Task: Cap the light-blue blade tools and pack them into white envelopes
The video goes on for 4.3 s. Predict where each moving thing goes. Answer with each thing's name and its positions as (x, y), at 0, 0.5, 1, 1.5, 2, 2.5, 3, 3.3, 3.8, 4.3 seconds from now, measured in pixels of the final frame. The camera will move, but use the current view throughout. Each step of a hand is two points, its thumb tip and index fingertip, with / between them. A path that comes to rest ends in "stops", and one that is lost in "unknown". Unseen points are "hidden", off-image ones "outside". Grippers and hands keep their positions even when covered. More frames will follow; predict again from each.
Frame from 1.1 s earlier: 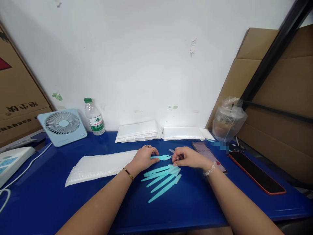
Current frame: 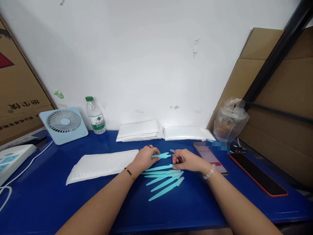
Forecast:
bunch of light-blue blade tools: (163, 175) (164, 177) (163, 175) (164, 176) (165, 176) (163, 176) (163, 169) (165, 166) (162, 158) (162, 157)
left hand: (159, 158)/(159, 154) (163, 157)/(164, 157) (159, 158)/(162, 152) (164, 162)/(164, 160) (159, 155)/(159, 155) (160, 159)/(162, 151) (165, 171)/(164, 166) (163, 171)/(161, 168) (158, 155)/(157, 158) (163, 160)/(163, 154)
right hand: (174, 169)/(175, 166) (174, 158)/(176, 158) (175, 160)/(175, 159) (172, 165)/(173, 164) (176, 153)/(177, 155) (176, 174)/(175, 169) (174, 166)/(175, 163) (174, 166)/(173, 165) (178, 155)/(178, 156) (170, 162)/(171, 162)

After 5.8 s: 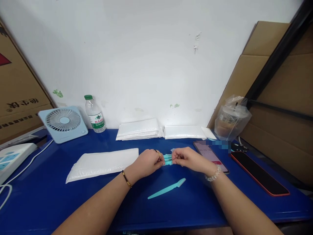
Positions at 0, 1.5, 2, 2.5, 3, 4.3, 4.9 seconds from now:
bunch of light-blue blade tools: (166, 160) (159, 158) (159, 158) (166, 160) (165, 160) (166, 164) (163, 164)
left hand: (163, 163)/(162, 166) (157, 149)/(157, 153) (157, 149)/(157, 153) (165, 167)/(164, 170) (158, 160)/(158, 162) (161, 166)/(160, 168) (158, 159)/(156, 164)
right hand: (175, 161)/(176, 162) (180, 144)/(178, 143) (177, 145)/(177, 145) (178, 155)/(178, 155) (180, 156)/(178, 157) (177, 156)/(177, 156) (179, 150)/(177, 150)

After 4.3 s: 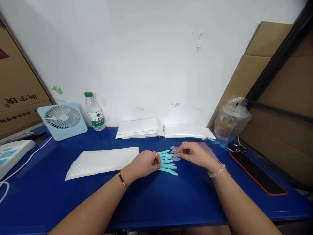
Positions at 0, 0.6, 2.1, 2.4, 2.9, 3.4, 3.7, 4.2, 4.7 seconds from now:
small clear blade caps: (175, 153) (175, 151) (175, 150) (174, 149) (177, 149) (174, 148) (177, 149) (175, 149) (176, 146)
left hand: (162, 165)/(160, 167) (158, 158)/(156, 162) (158, 161)/(159, 160) (156, 156)/(154, 161) (156, 152)/(156, 156) (158, 153)/(158, 156) (161, 159)/(159, 159) (155, 151)/(153, 155) (159, 149)/(158, 152)
right hand: (178, 155)/(177, 156) (179, 149)/(177, 149) (179, 155)/(178, 155) (181, 154)/(181, 157) (180, 144)/(178, 144) (174, 149)/(172, 151) (182, 147)/(182, 149) (184, 151)/(183, 153) (181, 142)/(179, 141)

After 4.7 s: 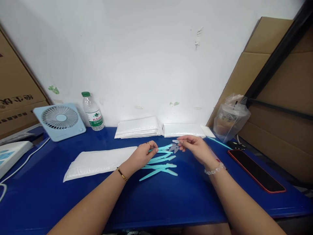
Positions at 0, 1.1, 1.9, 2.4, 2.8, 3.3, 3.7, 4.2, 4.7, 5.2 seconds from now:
left hand: (158, 149)/(157, 152) (161, 156)/(160, 158) (162, 159)/(158, 158) (156, 155)/(154, 159) (159, 155)/(156, 161) (157, 154)/(156, 154) (155, 151)/(154, 152) (159, 154)/(157, 154) (154, 153)/(153, 153) (154, 153)/(153, 153)
right hand: (180, 141)/(178, 140) (178, 146)/(175, 146) (181, 146)/(178, 147) (177, 153)/(176, 154) (174, 156)/(172, 157) (175, 150)/(172, 150) (177, 147)/(176, 150) (174, 151)/(172, 153) (176, 147)/(176, 150) (175, 152)/(173, 154)

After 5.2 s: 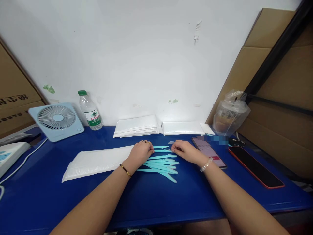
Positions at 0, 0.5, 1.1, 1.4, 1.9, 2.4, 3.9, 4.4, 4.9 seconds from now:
bunch of light-blue blade tools: (159, 164) (159, 164) (159, 163) (162, 164) (168, 174) (173, 183) (173, 224) (151, 148) (140, 149)
white padded envelope: (99, 161) (99, 161) (99, 161) (99, 161) (99, 161) (99, 161) (142, 152) (141, 149) (139, 146)
left hand: (153, 151)/(152, 152) (152, 148)/(153, 147) (153, 149)/(153, 149) (157, 176)/(159, 151) (164, 178)/(165, 173) (192, 206)/(180, 198) (136, 136)/(140, 135) unknown
right hand: (174, 150)/(173, 153) (174, 145)/(171, 145) (168, 149)/(165, 148) (169, 179)/(162, 151) (175, 179)/(171, 172) (170, 208)/(161, 190) (143, 208)/(142, 199) (142, 161)/(139, 151) (148, 172)/(148, 166)

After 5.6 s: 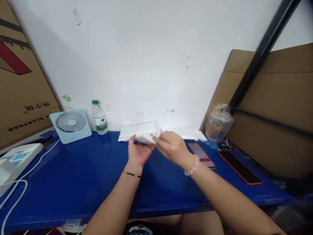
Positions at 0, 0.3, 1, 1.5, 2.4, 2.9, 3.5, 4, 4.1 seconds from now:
white padded envelope: (146, 138) (177, 117) (180, 131) stops
white padded envelope: (138, 129) (138, 129) (138, 129) (133, 142) (147, 126) (118, 127) (120, 137) (122, 137) (103, 134)
bunch of light-blue blade tools: hidden hidden hidden hidden (165, 151) (168, 141) (163, 161) stops
left hand: (137, 135)/(144, 132) (129, 136)/(130, 137) (131, 136)/(132, 144) (128, 135)/(131, 134) (155, 126)/(153, 121) (108, 121)/(112, 117) (109, 133)/(113, 128) (107, 133)/(111, 129) (98, 130)/(101, 126)
right hand: (158, 142)/(156, 140) (191, 120)/(190, 124) (152, 127)/(153, 127) (162, 151)/(157, 151) (164, 142)/(166, 146) (175, 136)/(175, 142) (167, 145)/(168, 148) (165, 141)/(166, 149) (171, 140)/(173, 149)

